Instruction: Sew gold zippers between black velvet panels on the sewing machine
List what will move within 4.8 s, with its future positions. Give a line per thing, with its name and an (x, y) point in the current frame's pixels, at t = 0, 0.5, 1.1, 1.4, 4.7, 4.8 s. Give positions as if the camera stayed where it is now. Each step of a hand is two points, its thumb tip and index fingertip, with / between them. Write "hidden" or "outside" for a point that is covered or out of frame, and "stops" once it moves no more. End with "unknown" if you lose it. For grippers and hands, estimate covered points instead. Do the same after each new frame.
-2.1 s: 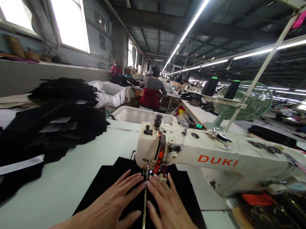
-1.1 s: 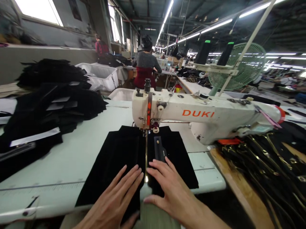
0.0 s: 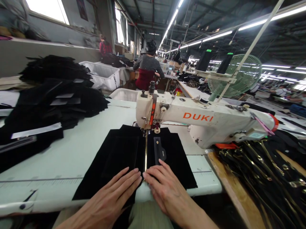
left hand: (118, 194)/(143, 181) (130, 205)/(142, 180) (120, 195)/(145, 183) (118, 197)/(143, 185) (133, 165)/(148, 156) (135, 165)/(147, 155)
right hand: (152, 184)/(140, 177) (149, 185)/(142, 175) (156, 189)/(146, 176) (157, 191)/(147, 181) unknown

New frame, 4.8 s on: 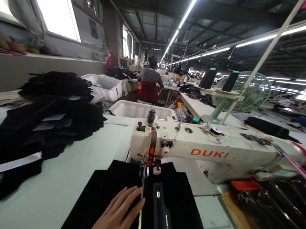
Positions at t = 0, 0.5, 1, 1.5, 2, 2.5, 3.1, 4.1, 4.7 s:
pink-handled metal snips: (290, 158) (235, 168) (188, 176) (147, 183) (145, 185) (144, 183) (142, 182) (143, 179) (144, 179)
left hand: (128, 216)/(145, 200) (134, 211)/(141, 188) (136, 201)/(140, 188) (136, 194)/(139, 191) (131, 186)/(136, 188) (131, 184)/(137, 187) (131, 185)/(139, 190) (135, 186)/(139, 187) (133, 180)/(137, 181)

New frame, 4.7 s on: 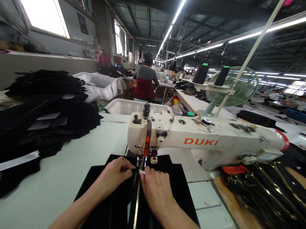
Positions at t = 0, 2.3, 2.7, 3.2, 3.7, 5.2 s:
black velvet panels with gold zipper: (137, 196) (141, 192) (140, 189) (140, 184) stops
pink-handled metal snips: (142, 172) (277, 144) (273, 143) stops
left hand: (132, 172)/(135, 173) (134, 197)/(141, 178) (131, 191)/(141, 171) (129, 194)/(139, 174) (130, 190)/(142, 176) (129, 189)/(142, 177)
right hand: (144, 174)/(145, 175) (253, 138)/(258, 139) (144, 180)/(138, 168) (142, 185)/(140, 175) stops

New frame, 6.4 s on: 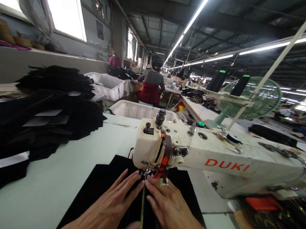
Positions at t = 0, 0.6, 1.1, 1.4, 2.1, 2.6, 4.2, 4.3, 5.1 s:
black velvet panels with gold zipper: (142, 204) (143, 204) (144, 204) (144, 208) outside outside (144, 184) (144, 180) (139, 168)
left hand: (129, 214)/(145, 183) (132, 215)/(146, 181) (134, 212)/(146, 180) (136, 214)/(147, 181) outside outside outside/(135, 211) outside/(136, 204) (127, 220)/(144, 182)
right hand: (148, 196)/(145, 182) (150, 196)/(145, 181) (162, 170)/(159, 181) (161, 171)/(159, 184) outside outside (144, 210)/(138, 211) (146, 204)/(139, 204) (150, 182)/(150, 173)

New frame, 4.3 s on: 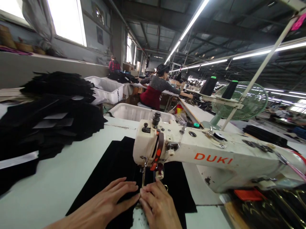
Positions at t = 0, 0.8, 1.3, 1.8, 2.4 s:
black velvet panels with gold zipper: (143, 176) (138, 166) (139, 168) (138, 165) (138, 165)
left hand: outside/(136, 197) (127, 212)/(142, 178) (132, 201)/(145, 180) (136, 184)/(144, 177) (132, 188)/(148, 179)
right hand: (144, 197)/(138, 196) (148, 178)/(149, 171) (149, 167)/(147, 165) (145, 179)/(142, 179) (146, 179)/(141, 176)

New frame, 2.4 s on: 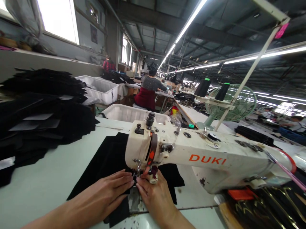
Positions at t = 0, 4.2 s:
black velvet panels with gold zipper: (131, 169) outside
left hand: (124, 195)/(141, 184) outside
right hand: (140, 184)/(135, 181) outside

